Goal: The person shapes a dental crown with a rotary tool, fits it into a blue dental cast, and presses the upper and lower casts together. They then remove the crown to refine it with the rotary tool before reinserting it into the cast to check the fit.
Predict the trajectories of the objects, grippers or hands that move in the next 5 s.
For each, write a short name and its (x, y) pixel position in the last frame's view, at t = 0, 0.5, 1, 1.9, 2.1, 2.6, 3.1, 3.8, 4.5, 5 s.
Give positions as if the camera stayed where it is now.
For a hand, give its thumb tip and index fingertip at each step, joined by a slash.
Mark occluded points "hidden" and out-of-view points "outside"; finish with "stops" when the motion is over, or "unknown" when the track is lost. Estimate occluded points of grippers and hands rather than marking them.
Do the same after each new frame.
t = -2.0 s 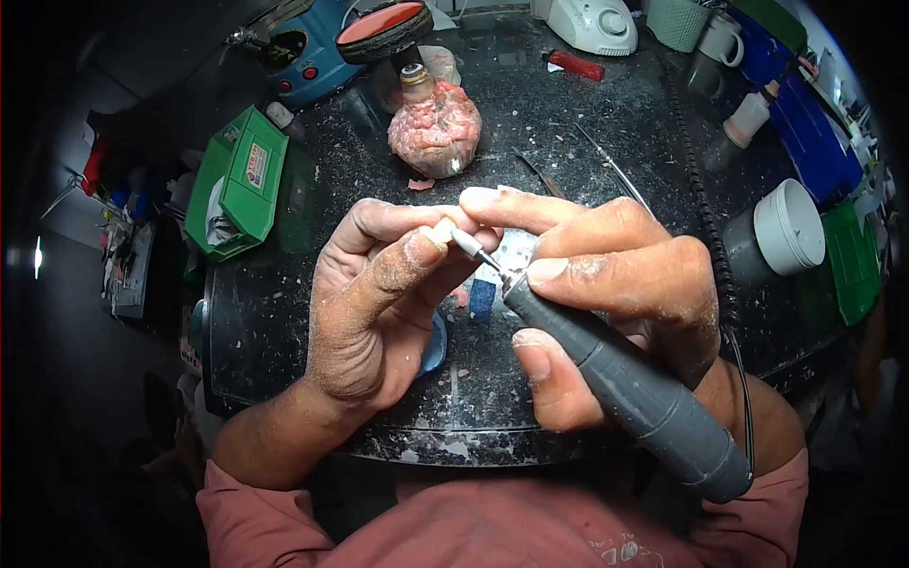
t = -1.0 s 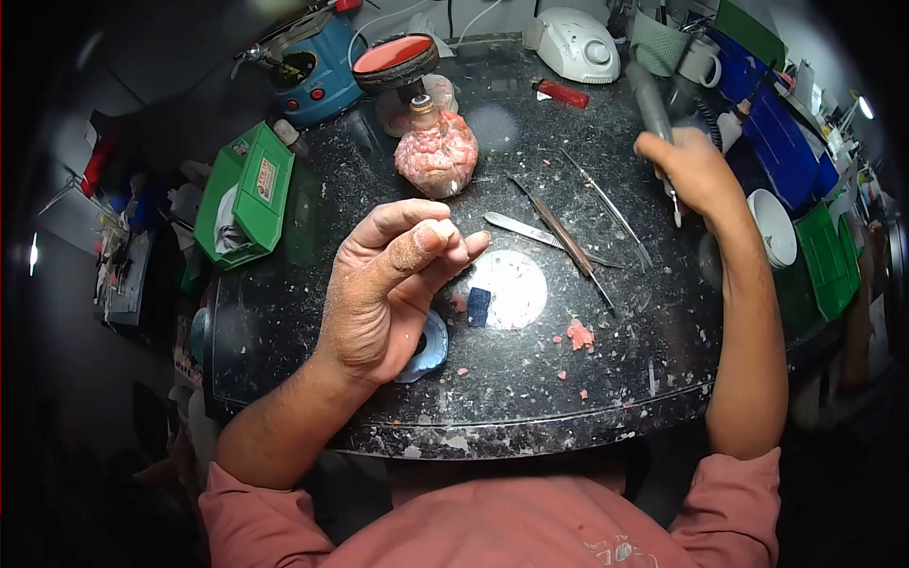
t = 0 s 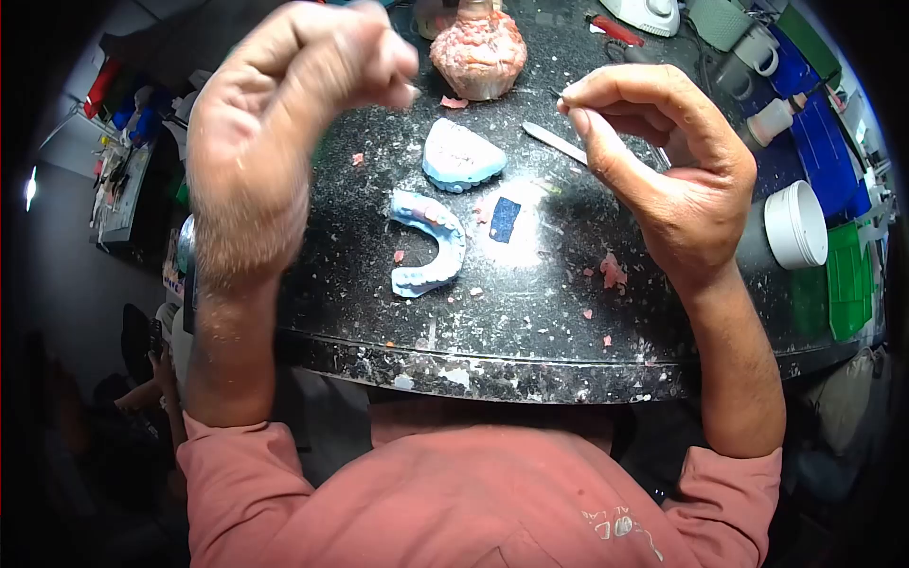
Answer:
small ivory dental crown: (564, 104) (580, 91) (597, 78) (521, 178) (515, 180) (520, 184) (524, 188) (544, 191) (528, 180) (517, 173)
blue U-shaped lower dental cast: (447, 241) (452, 229) (564, 196) (573, 202) (571, 192) (577, 208) (579, 211) (585, 216) (578, 239) (573, 181)
left hand: (351, 34)/(400, 49) (405, 233)/(406, 186) (500, 114)/(573, 155) (468, 148)/(564, 166) (475, 143)/(574, 162) (481, 158)/(577, 172) (475, 154)/(572, 170) (479, 160)/(580, 174) (412, 184)/(493, 153) (459, 146)/(564, 158)
right hand: (588, 129)/(588, 92) (585, 127)/(580, 100) (621, 96)/(596, 53) (544, 195)/(538, 161) (544, 194)/(539, 170) (556, 190)/(552, 175) (560, 202)/(547, 175) (555, 208)/(551, 180) (571, 216)/(549, 173) (584, 206)/(561, 134)

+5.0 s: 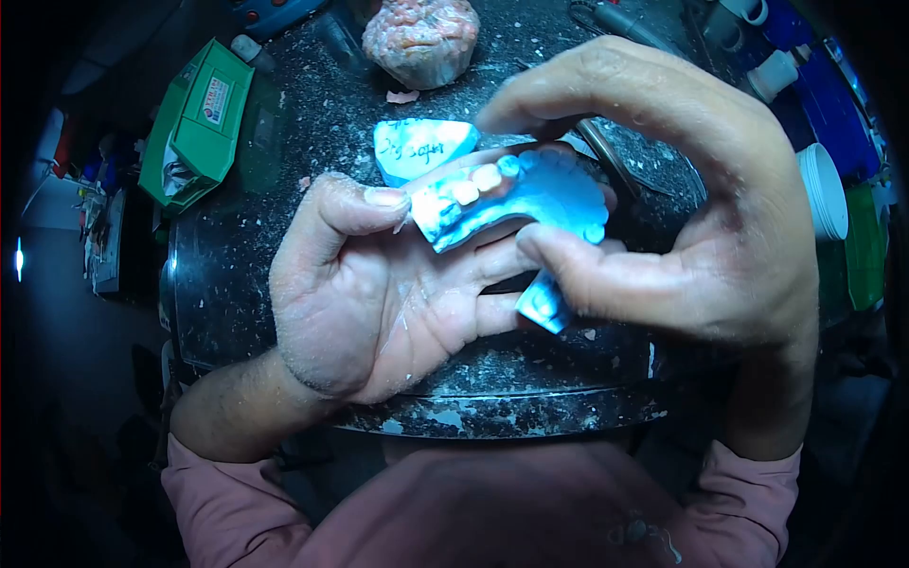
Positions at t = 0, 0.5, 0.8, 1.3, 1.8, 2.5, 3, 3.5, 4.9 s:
small ivory dental crown: (464, 192) (458, 231) (469, 250) (455, 246) (456, 248) (460, 268) (460, 270) (417, 192) (508, 194)
blue U-shaped lower dental cast: (547, 192) (530, 161) (539, 168) (523, 165) (528, 169) (538, 184) (540, 182) (415, 99) (371, 134)
left hand: (376, 173)/(534, 151) (400, 198)/(569, 183) (393, 271)/(454, 203) (389, 232)/(528, 172) (388, 273)/(503, 216) (402, 277)/(527, 236) (394, 274)/(522, 248) (377, 226)/(492, 138) (299, 240)/(440, 122)
right hand: (565, 226)/(518, 128) (510, 217)/(476, 123) (498, 239)/(470, 135) (492, 220)/(468, 112) (485, 231)/(468, 122) (495, 277)/(455, 137) (489, 270)/(463, 133) (460, 327)/(441, 169) (575, 235)/(524, 142)

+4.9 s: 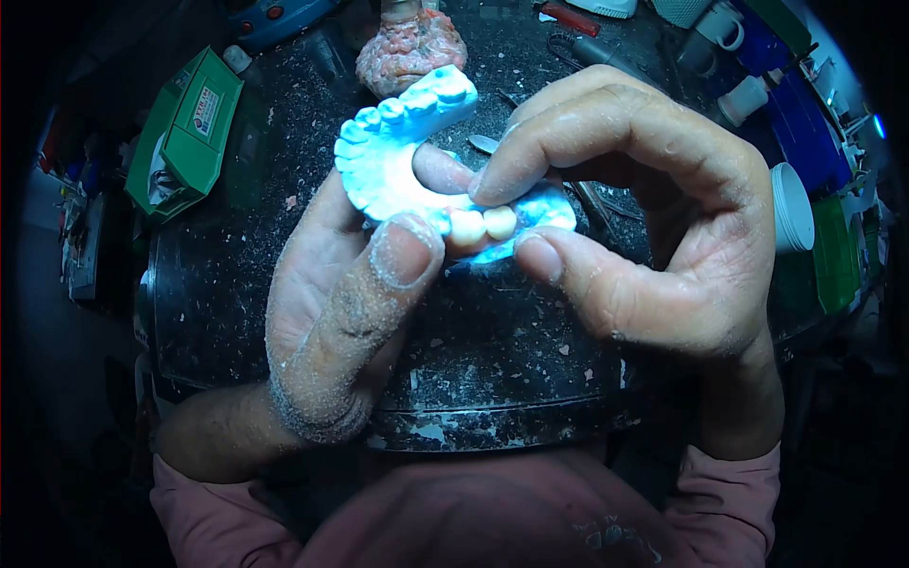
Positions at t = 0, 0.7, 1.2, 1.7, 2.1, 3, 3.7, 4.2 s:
small ivory dental crown: (500, 222) (455, 251) (539, 124) (515, 107) (494, 86) (492, 77) hidden hidden
blue U-shaped lower dental cast: (384, 163) (469, 162) (553, 69) (542, 34) (535, 22) (534, 40) (460, 119) (444, 133)
blue upper dental cast with handwriting: (400, 184) (400, 184) (415, 179) (312, 133) (326, 125) (385, 96) (389, 124) (372, 133)
left hand: (314, 256)/(441, 155) (393, 147)/(485, 202) (418, 226)/(421, 133) (247, 67)/(370, 93) (262, 91)/(403, 97) (303, 105)/(412, 68) (372, 169)/(394, 44) (372, 205)/(373, 38)
right hand: (555, 257)/(516, 178) (544, 142)/(508, 158) (611, 57)/(530, 70) (676, 34)/(528, 29) (668, 31)/(539, 8) (608, 121)/(546, 5) (477, 275)/(492, 35) (494, 285)/(466, 40)

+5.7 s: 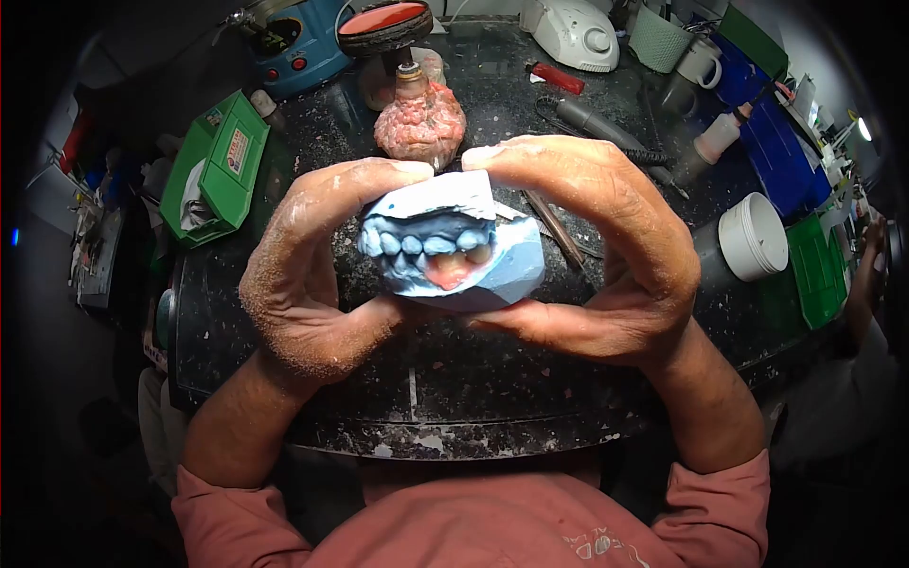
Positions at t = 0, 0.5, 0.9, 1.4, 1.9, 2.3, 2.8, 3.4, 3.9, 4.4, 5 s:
small ivory dental crown: (479, 254) (481, 245) (473, 231) (473, 238) (472, 249) (452, 265) (491, 281) (485, 257) (488, 277) (486, 269) (483, 261)
blue U-shaped lower dental cast: (462, 274) (463, 269) (452, 259) (456, 262) (454, 266) (440, 282) (398, 241) (404, 242) (402, 245) (408, 239) (415, 229)
blue upper dental cast with handwriting: (430, 213) (431, 203) (419, 199) (435, 199) (428, 209) (413, 235) (356, 258) (321, 209) (328, 212) (342, 206) (365, 235)
left hand: (431, 295)/(388, 170) (430, 303)/(390, 172) (446, 311)/(385, 157) (427, 273)/(403, 134) (419, 271)/(406, 160) (393, 331)/(431, 173) (307, 173)/(396, 171) (360, 219)/(392, 159) (347, 237)/(386, 158) (340, 205)/(392, 167) (358, 196)/(401, 182)

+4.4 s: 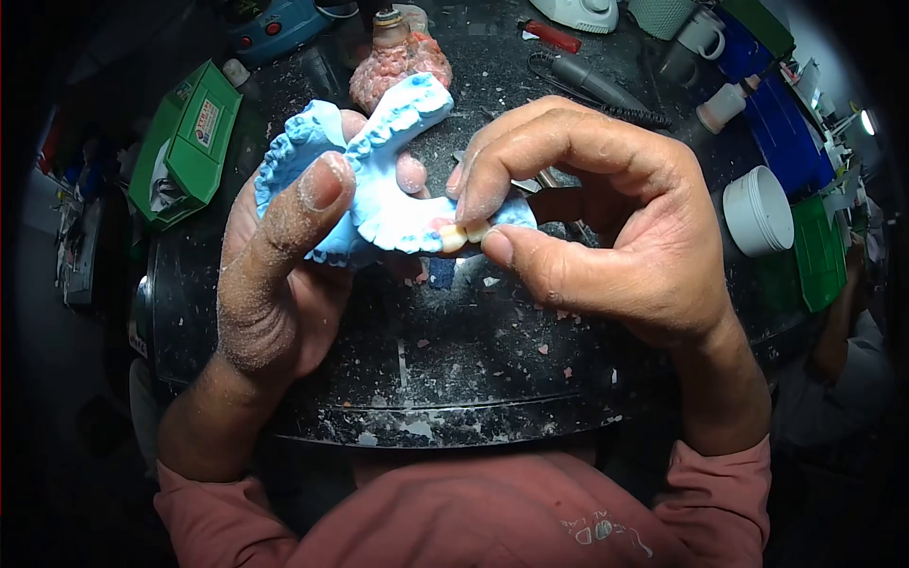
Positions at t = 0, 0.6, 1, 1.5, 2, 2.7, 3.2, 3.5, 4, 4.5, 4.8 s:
small ivory dental crown: (477, 231) (472, 223) (472, 230) (473, 217) (483, 188) (482, 168) (483, 166) (483, 167) (484, 166) (496, 174) (511, 167)
blue U-shaped lower dental cast: (381, 199) (391, 188) (397, 193) (392, 190) (390, 210) (404, 220) (412, 221) (413, 223) (416, 226) (441, 249) (456, 259)
blue upper dental cast with handwriting: (301, 163) (332, 197) (336, 199) (326, 192) (291, 182) (297, 216) (301, 217) (301, 216) (301, 216) (315, 248) (324, 258)
left hand: (294, 159)/(364, 117) (320, 150)/(375, 135) (329, 150)/(388, 140) (309, 148)/(378, 125) (317, 230)/(363, 126) (355, 254)/(358, 161) (347, 251)/(362, 156) (348, 252)/(360, 158) (355, 262)/(358, 164) (388, 307)/(338, 151) (397, 350)/(364, 197)
right hand: (502, 248)/(481, 210) (493, 237)/(470, 197) (503, 241)/(483, 207) (511, 237)/(476, 171) (532, 181)/(474, 112) (525, 144)/(465, 124) (523, 146)/(465, 124) (525, 148)/(467, 122) (529, 145)/(471, 123) (548, 126)/(475, 114) (567, 113)/(496, 97)

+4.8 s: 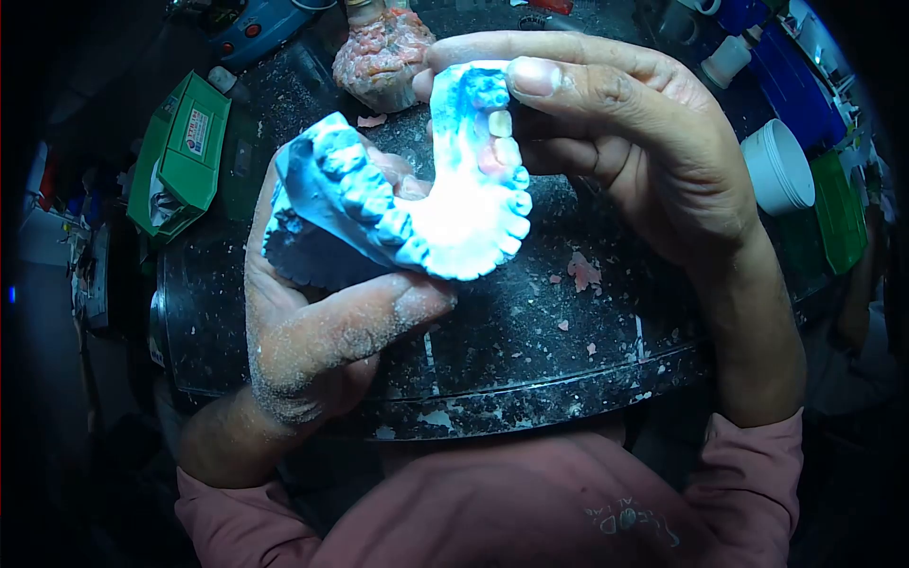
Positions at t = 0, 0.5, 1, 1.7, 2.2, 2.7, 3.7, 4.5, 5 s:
small ivory dental crown: (500, 125) (483, 124) (409, 173) (413, 130) (419, 104) (414, 92) hidden (487, 123) (495, 190)
blue U-shaped lower dental cast: (449, 234) (410, 211) (343, 145) (438, 47) (453, 27) (448, 15) (393, 115) (428, 188) (444, 245)
blue upper dental cast with handwriting: (305, 248) (287, 217) (314, 201) (318, 168) (308, 168) (303, 137) (322, 125) (379, 95) (386, 140)
left hand: (395, 340)/(343, 178) (334, 270)/(355, 145) (263, 131)/(327, 106) (247, 157)/(347, 94) (241, 144)/(354, 111) (230, 138)/(353, 99) (296, 226)/(324, 31) (413, 272)/(287, 79) (433, 326)/(267, 108)
right hand: (556, 59)/(478, 55) (548, 70)/(470, 69) (488, 155)/(445, 114) (597, 6)/(460, 10) outside/(461, 0) (619, 25)/outside (461, 265)/(419, 13) (470, 252)/outside (486, 283)/(456, 17)

